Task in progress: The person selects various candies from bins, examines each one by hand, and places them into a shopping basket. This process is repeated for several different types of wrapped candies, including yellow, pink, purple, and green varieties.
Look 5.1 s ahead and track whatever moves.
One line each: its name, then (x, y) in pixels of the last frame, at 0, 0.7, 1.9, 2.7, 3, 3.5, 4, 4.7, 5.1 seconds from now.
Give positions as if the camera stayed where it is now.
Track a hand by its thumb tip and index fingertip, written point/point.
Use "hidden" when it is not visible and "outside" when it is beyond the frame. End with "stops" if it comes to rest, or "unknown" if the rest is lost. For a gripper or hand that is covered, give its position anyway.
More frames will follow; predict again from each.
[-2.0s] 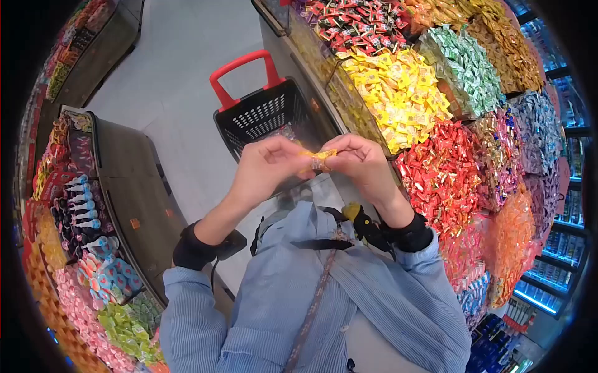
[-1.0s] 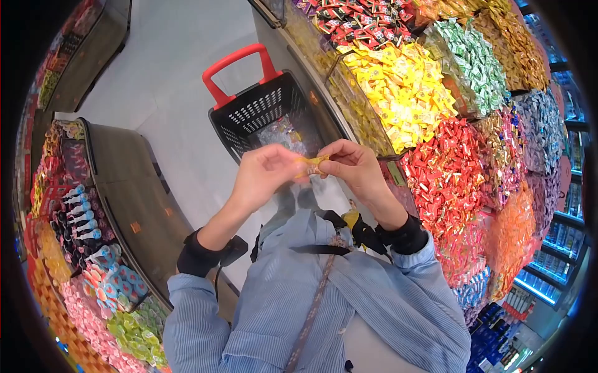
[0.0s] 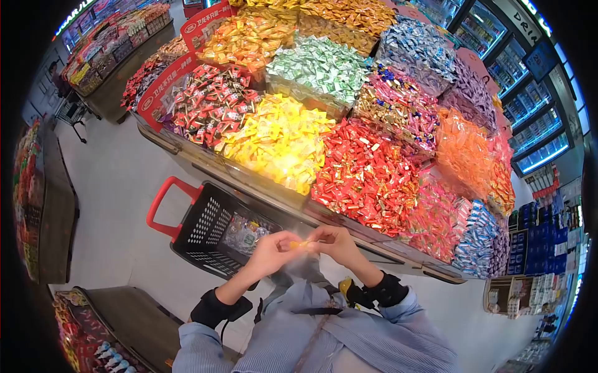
yellow-orange wrapped candy: (299, 245) (361, 126) (364, 17) hidden hidden hidden hidden hidden hidden
left hand: (300, 250)/(300, 244) (358, 125)/(353, 120) (361, 24)/(361, 20) (365, 18)/(363, 14) (387, 33)/(392, 31) (501, 157)/(508, 147) (487, 171)/(490, 160) (502, 181)/(495, 168) (391, 117)/(392, 113)
right hand: (309, 246)/(308, 240) (397, 210)/(390, 208) (382, 153)/(377, 152) (381, 156)/(376, 154) (423, 141)/(415, 139) (529, 205)/(520, 184) (527, 210)/(522, 191) (536, 199)/(535, 179) (432, 168)/(429, 159)

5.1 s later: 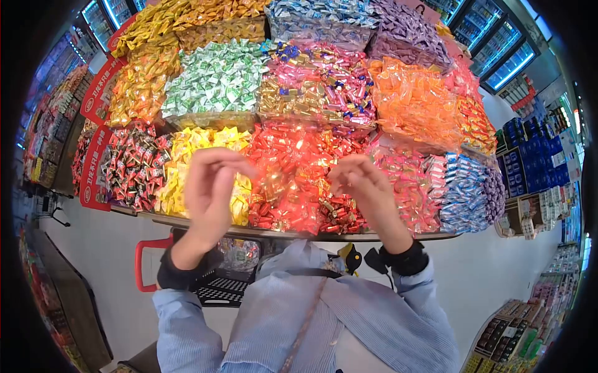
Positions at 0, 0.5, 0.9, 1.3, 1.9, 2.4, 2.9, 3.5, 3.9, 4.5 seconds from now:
left hand: (230, 165)/(234, 154) (265, 188)/(267, 185) (219, 236)/(221, 231) (202, 298)/(203, 295) (223, 316)/(222, 314) (238, 302)/(238, 300) (247, 293)/(247, 292) (241, 289)/(241, 288) (243, 294)/(243, 293) (245, 295)/(244, 293)
right hand: (351, 174)/(344, 163) (352, 201)/(348, 196) (292, 231)/(282, 229) (234, 275)/(230, 275) (241, 270)/(241, 271) (247, 273)/(248, 274) (257, 269)/(257, 270) (252, 269)/(253, 270) (252, 270)/(253, 271) (255, 274)/(255, 275)

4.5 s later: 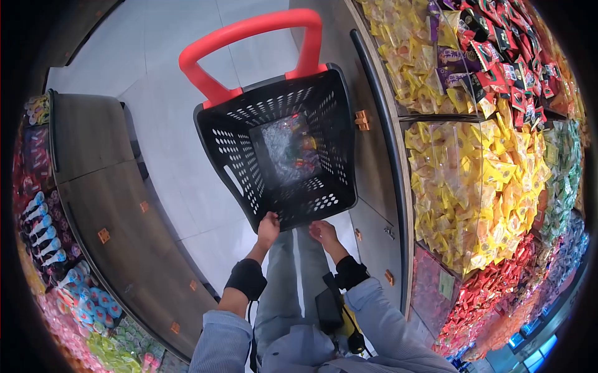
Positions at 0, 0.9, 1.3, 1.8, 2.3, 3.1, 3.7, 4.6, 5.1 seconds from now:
pink-edged clear candy packet: hidden hidden hidden hidden hidden (304, 225) outside outside outside
left hand: (275, 220)/(275, 216) (279, 178)/(280, 172) (281, 142)/(280, 136) (285, 128)/(287, 121) (285, 151)/(286, 147) (295, 225)/(300, 216) outside outside outside
right hand: (315, 222)/(312, 221) (322, 186)/(319, 185) (319, 174)/(316, 171) (315, 175)/(311, 172) (314, 179)/(310, 176) (376, 265)/(368, 253) outside outside outside

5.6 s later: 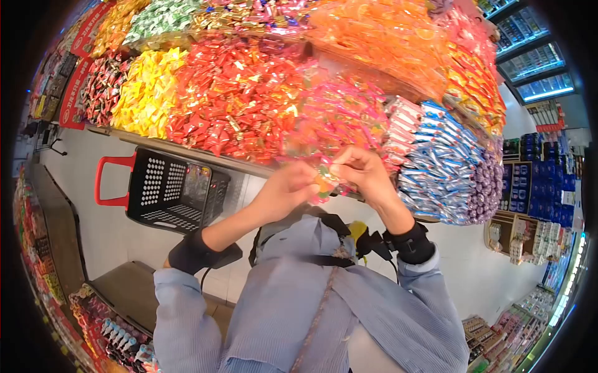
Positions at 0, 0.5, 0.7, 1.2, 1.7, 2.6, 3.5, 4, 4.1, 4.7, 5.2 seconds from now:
pink-edged clear candy packet: (324, 181) (334, 175) (350, 175) (391, 145) (355, 110) hidden hidden hidden hidden hidden hidden
pink-edged clear candy packet: hidden hidden hidden hidden hidden hidden (378, 122) (376, 125) (370, 129) (351, 145) (350, 127)
left hand: (315, 188)/(316, 181) (327, 180)/(330, 172) (340, 185)/(344, 171) (324, 123)/(330, 114) (319, 132)/(330, 124) (304, 127)/(311, 119) (317, 123)/(318, 119) (339, 124)/(346, 109) (349, 135)/(350, 122) (341, 151)/(341, 144) (341, 134)/(343, 127)
right hand: (334, 168)/(336, 167) (342, 174)/(343, 163) (361, 175)/(362, 165) (400, 147)/(405, 142) (362, 114)/(366, 107) (315, 119)/(314, 117) (381, 127)/(384, 108) (386, 120)/(388, 115) (380, 125)/(382, 120) (360, 128)/(356, 132) (360, 125)/(359, 122)

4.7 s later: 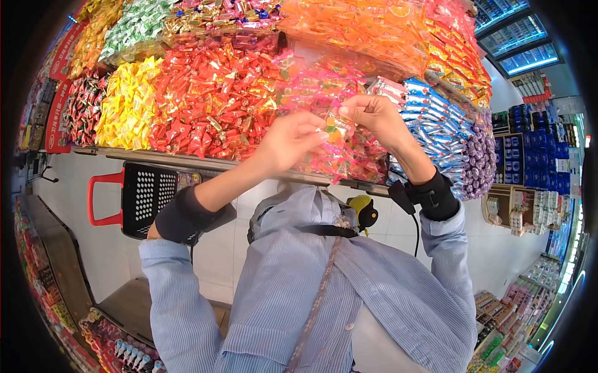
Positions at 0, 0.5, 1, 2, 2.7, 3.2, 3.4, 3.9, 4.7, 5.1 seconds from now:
pink-edged clear candy packet: (335, 129) (332, 111) (385, 116) (365, 138) hidden hidden hidden hidden hidden hidden
pink-edged clear candy packet: hidden hidden hidden hidden hidden hidden (354, 126) (361, 116) (353, 131) (377, 117)
left hand: (325, 136)/(324, 130) (323, 119)/(325, 112) (318, 116)/(320, 109) (328, 104)/(326, 97) (319, 101)/(323, 99) (321, 100)/(321, 99) (321, 101)/(322, 98) (346, 118)/(348, 108) (343, 139)/(344, 136) (326, 126)/(329, 121)
right hand: (342, 110)/(339, 115) (342, 106)/(340, 104) (395, 115)/(398, 114) (358, 136)/(369, 131) (327, 121)/(326, 111) (361, 114)/(365, 110) (354, 130)/(362, 126) (376, 105)/(375, 101) (358, 115)/(357, 112) (384, 117)/(386, 112)

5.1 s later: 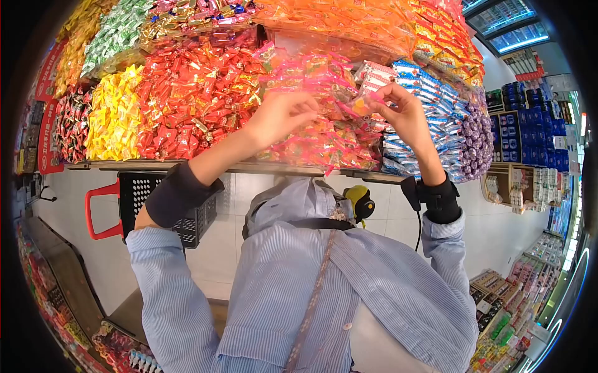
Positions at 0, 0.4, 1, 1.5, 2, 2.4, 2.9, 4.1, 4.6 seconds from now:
pink-edged clear candy packet: (365, 104) (354, 120) hidden hidden hidden hidden hidden hidden hidden
pink-edged clear candy packet: hidden hidden hidden hidden hidden (352, 131) (304, 128) (258, 142) (274, 134)
left hand: (313, 117)/(315, 111) (317, 132)/(324, 126) (318, 112)/(316, 109) (313, 111)/(317, 105) (256, 120)/(262, 113) (250, 144)/(256, 133) (282, 121)/(284, 119) (247, 142)/(251, 131) (268, 137)/(268, 128)
right hand: (372, 103)/(374, 97) (367, 122)/(366, 115) (338, 131)/(339, 121) (335, 135)/(331, 128) (349, 133)/(345, 122) (362, 130)/(360, 120) (332, 123)/(326, 119) (349, 115)/(342, 113) (346, 116)/(338, 115)

